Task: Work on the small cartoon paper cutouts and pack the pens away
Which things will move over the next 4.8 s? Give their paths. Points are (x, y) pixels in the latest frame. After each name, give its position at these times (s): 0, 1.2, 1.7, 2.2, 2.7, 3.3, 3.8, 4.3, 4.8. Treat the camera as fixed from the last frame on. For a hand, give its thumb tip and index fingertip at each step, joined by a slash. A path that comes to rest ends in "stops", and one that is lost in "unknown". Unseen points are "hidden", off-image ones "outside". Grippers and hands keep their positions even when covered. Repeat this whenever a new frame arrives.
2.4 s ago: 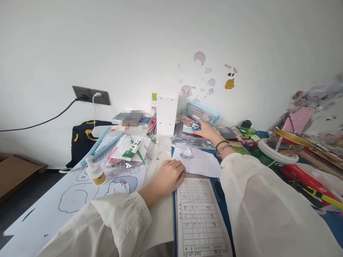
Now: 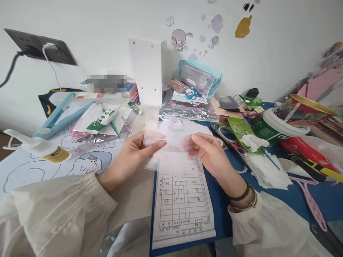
left hand: (166, 143)/(165, 142) (167, 149)/(165, 143) (167, 150)/(165, 143) (167, 150)/(166, 143) (169, 150)/(166, 144) stops
right hand: (192, 137)/(187, 139) (199, 138)/(195, 139) (199, 139)/(195, 139) (199, 139)/(194, 140) (197, 140)/(194, 140) (199, 139)/(196, 140) (197, 140)/(196, 141) (200, 140)/(197, 140) (197, 141)/(197, 143)

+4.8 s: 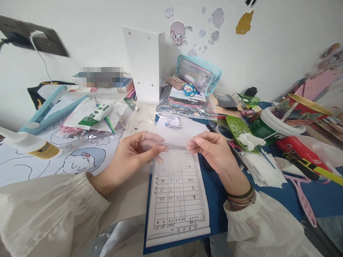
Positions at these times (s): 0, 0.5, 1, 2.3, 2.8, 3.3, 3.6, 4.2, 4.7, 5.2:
clear rigid plastic sheet: (169, 149) (167, 144) (180, 123) (160, 141) hidden hidden hidden hidden hidden hidden
left hand: (166, 149)/(163, 143) (168, 145)/(162, 141) (151, 132)/(140, 112) (160, 139)/(168, 135) unknown
right hand: (194, 139)/(194, 140) (189, 141)/(189, 136) (204, 131)/(210, 133) (243, 149)/(250, 138) unknown

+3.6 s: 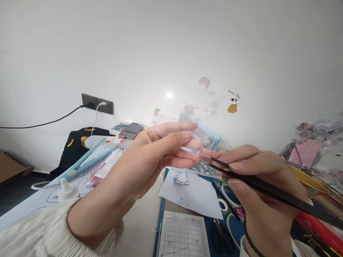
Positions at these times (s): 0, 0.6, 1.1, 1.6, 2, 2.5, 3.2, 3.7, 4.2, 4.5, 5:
clear rigid plastic sheet: (183, 123) (183, 124) (182, 124) (181, 124) (184, 126) (187, 131) (187, 131) (187, 132) (189, 134) (188, 134) (184, 168)
black tweezers: (268, 189) (261, 184) (260, 185) (258, 183) (255, 172) (256, 173) (254, 172) (255, 171) (255, 167) (251, 166) (231, 183)
left hand: (197, 135)/(201, 126) (197, 136)/(203, 128) (198, 136)/(201, 127) (198, 137)/(202, 129) (196, 140)/(201, 134) (199, 147)/(205, 143) (199, 148)/(206, 144) (200, 150)/(207, 146) (202, 151)/(208, 148) (192, 149)/(203, 130) (185, 160)/(197, 142)
right hand: (229, 181)/(235, 170) (225, 178)/(235, 169) (227, 178)/(236, 171) (221, 176)/(228, 167) (231, 174)/(234, 163) (223, 179)/(227, 170) (224, 180)/(225, 171) (225, 175)/(227, 169) (224, 162)/(231, 162) (219, 162)/(224, 162) (203, 178)/(201, 177)

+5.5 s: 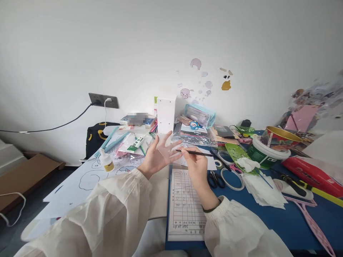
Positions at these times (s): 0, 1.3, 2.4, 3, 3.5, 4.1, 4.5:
black tweezers: (196, 153) (185, 159) (193, 164) (205, 161) (219, 154) (231, 155) (246, 151)
thin clear protective film: hidden (177, 154) (180, 155) (191, 148) (205, 146) hidden hidden
left hand: (158, 135)/(173, 132) (162, 140)/(175, 135) (159, 143)/(179, 140) (156, 140)/(176, 139) (155, 139)/(177, 140) (152, 136)/(176, 136) (154, 136)/(177, 136)
right hand: (184, 150)/(181, 150) (181, 159)/(180, 161) (190, 157)/(188, 160) (199, 155)/(197, 158) (212, 150)/(210, 154) (229, 156)/(230, 160) (241, 150)/(240, 154)

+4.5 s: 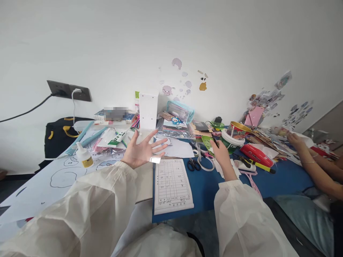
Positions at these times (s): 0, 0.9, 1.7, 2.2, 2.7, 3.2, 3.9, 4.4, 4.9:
clear rigid plastic sheet: (149, 146) (151, 145) (148, 146) (153, 148) (158, 147) (172, 152) (163, 123) (159, 118) (161, 115)
black tweezers: (215, 141) (194, 159) (195, 149) (169, 160) (168, 157) (174, 172) (212, 162) (178, 131) (168, 137)
left hand: (137, 130)/(160, 130) (137, 130)/(161, 132) (137, 130)/(160, 132) (142, 134)/(158, 132) (153, 145)/(160, 133) (145, 137)/(190, 131) (144, 98)/(186, 107) (142, 97)/(173, 102) (141, 93)/(169, 98)
right hand: (211, 140)/(211, 144) (190, 156)/(192, 163) (192, 148)/(194, 161) (155, 165)/(163, 155) (158, 161)/(158, 159) (198, 168)/(142, 179) (206, 155)/(193, 160) (161, 134)/(158, 118) (158, 139)/(156, 133)

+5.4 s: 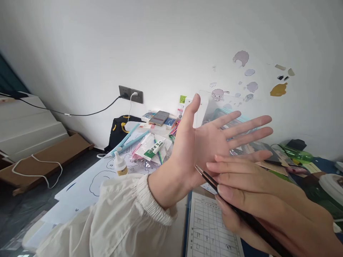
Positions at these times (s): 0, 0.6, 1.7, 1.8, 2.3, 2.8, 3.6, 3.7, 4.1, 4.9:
clear rigid plastic sheet: (225, 136) (226, 135) (226, 135) (225, 135) (225, 135) (225, 135) (206, 130) (207, 129) (214, 133) (221, 136)
black tweezers: (244, 213) (243, 211) (243, 210) (243, 211) (243, 211) (257, 212) (284, 214) (287, 229) (217, 225) (228, 244)
left hand: (200, 96)/(244, 109) (201, 97)/(245, 109) (201, 98)/(247, 111) (201, 99)/(246, 111) (200, 97)/(246, 109) (200, 95)/(243, 109) (192, 98)/(222, 106) (192, 98)/(221, 105) (207, 102)/(228, 109) (213, 111)/(226, 117)

